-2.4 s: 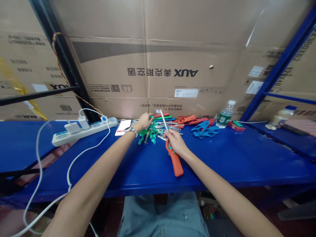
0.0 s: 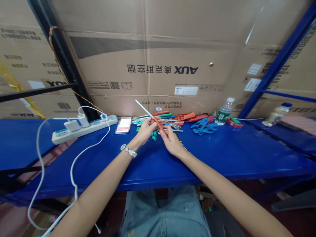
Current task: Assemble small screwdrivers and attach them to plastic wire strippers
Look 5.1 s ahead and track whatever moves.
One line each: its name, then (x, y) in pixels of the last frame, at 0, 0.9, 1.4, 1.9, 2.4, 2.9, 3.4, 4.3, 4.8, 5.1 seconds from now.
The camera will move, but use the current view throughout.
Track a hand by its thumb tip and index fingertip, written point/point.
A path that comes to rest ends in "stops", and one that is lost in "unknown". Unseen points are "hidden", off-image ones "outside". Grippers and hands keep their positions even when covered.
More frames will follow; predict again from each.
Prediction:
orange utility lighter casing: (159, 126) (159, 117) (156, 119) (154, 119) (152, 120) (155, 123) (184, 116) (194, 115) (186, 124) (186, 124)
orange casing half: hidden hidden (155, 111) (157, 108) (157, 107) (163, 105) (180, 118) (192, 118) hidden hidden
left hand: (161, 122)/(160, 119) (150, 113)/(151, 113) (145, 112)/(146, 113) unknown
right hand: (160, 130)/(160, 130) (157, 112)/(159, 111) (159, 111)/(159, 107) (161, 109)/(159, 112) (162, 109)/(159, 110) (167, 109)/(164, 107) (180, 122)/(178, 115) (196, 119)/(192, 110) (173, 116)/(170, 114) unknown

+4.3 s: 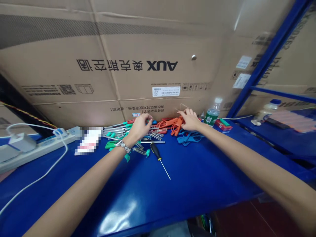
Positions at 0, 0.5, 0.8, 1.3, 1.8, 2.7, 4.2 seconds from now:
orange utility lighter casing: (176, 125) (172, 139) stops
red utility lighter with metal tube: (134, 123) (134, 123) (133, 126) (131, 134) (122, 177) (126, 173) (124, 174)
black and yellow screwdriver: (158, 155) (158, 155) (158, 155) (158, 155) (158, 155) (141, 132) (136, 146)
left hand: (151, 121)/(153, 122) (123, 134)/(126, 135) (122, 137)/(124, 139) (113, 142)/(113, 135) (128, 175)/(132, 168) (135, 166)/(137, 168) (139, 170)/(138, 166)
right hand: (181, 124)/(177, 113) (153, 125)/(149, 122) unknown

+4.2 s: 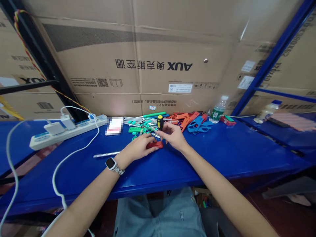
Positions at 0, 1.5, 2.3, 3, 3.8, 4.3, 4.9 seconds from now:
left hand: (159, 147)/(157, 145) (163, 116)/(166, 115) (167, 117)/(164, 116) (169, 118)/(164, 116) (165, 115)/(165, 119) (164, 115)/(166, 116) (167, 118)/(165, 119)

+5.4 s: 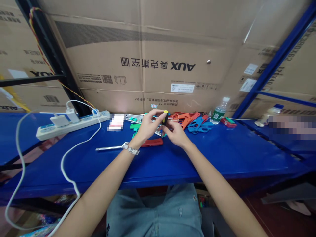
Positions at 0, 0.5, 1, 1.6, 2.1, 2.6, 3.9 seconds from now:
black and yellow screwdriver: (164, 120) (164, 120) (163, 119) (162, 120) (162, 119) (163, 118) (170, 124)
left hand: (166, 114)/(165, 115) (169, 116)/(164, 118) (167, 116)/(164, 116) (165, 118)/(160, 117) (168, 118)/(162, 117) (166, 117)/(163, 114) (157, 122)/(158, 121)
right hand: (158, 127)/(159, 126) (156, 126)/(161, 127) (157, 126)/(160, 127) (155, 127)/(162, 127) (155, 127)/(161, 127) (157, 127)/(163, 127) (166, 125)/(170, 130)

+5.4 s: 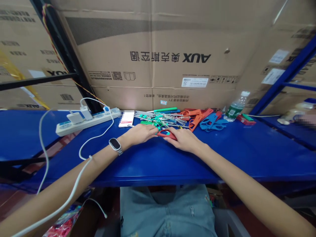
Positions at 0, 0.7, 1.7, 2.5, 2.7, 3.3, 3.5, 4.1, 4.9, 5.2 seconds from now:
red utility lighter with metal tube: (165, 134) (165, 128) (157, 126) (172, 144) (173, 145) (173, 149) (177, 148) (176, 144) (152, 141) (159, 140)
left hand: (159, 137)/(155, 138) (158, 117)/(162, 121) (141, 106)/(147, 111) (158, 108)/(166, 114) (157, 109)/(162, 114) (142, 98)/(146, 102) (139, 93)/(144, 98) (158, 112)/(159, 113) (151, 133)/(139, 145) (166, 132)/(159, 137)
right hand: (165, 139)/(166, 132) (163, 130)/(168, 131) (158, 131)/(163, 132) (156, 122)/(157, 123) (157, 120)/(155, 125) (156, 122)/(157, 129) (161, 120)/(162, 128) (163, 117)/(163, 124) (149, 145)/(150, 144) (165, 139)/(159, 135)

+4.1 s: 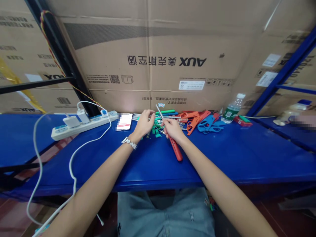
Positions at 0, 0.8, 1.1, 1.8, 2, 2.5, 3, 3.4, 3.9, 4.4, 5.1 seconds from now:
red utility lighter with metal tube: (174, 146) (151, 143) (157, 142) (163, 142) (165, 141) (167, 132) (162, 131) (161, 133) (160, 134) (163, 133) (163, 134)
left hand: (156, 114)/(158, 115) (149, 136)/(136, 148) (164, 135)/(157, 140) (165, 145)/(163, 142) (167, 145)/(165, 142) (167, 137)/(163, 136) (160, 119)/(160, 121) (162, 119)/(163, 119) (162, 117)/(162, 117) (162, 117)/(161, 117) (160, 117)/(158, 118)
right hand: (162, 120)/(162, 126) (148, 147)/(149, 147) (164, 141)/(157, 138) (169, 147)/(168, 142) (168, 146)/(166, 137) (168, 134)/(167, 128) (161, 119)/(159, 121) (160, 123)/(159, 124) stops

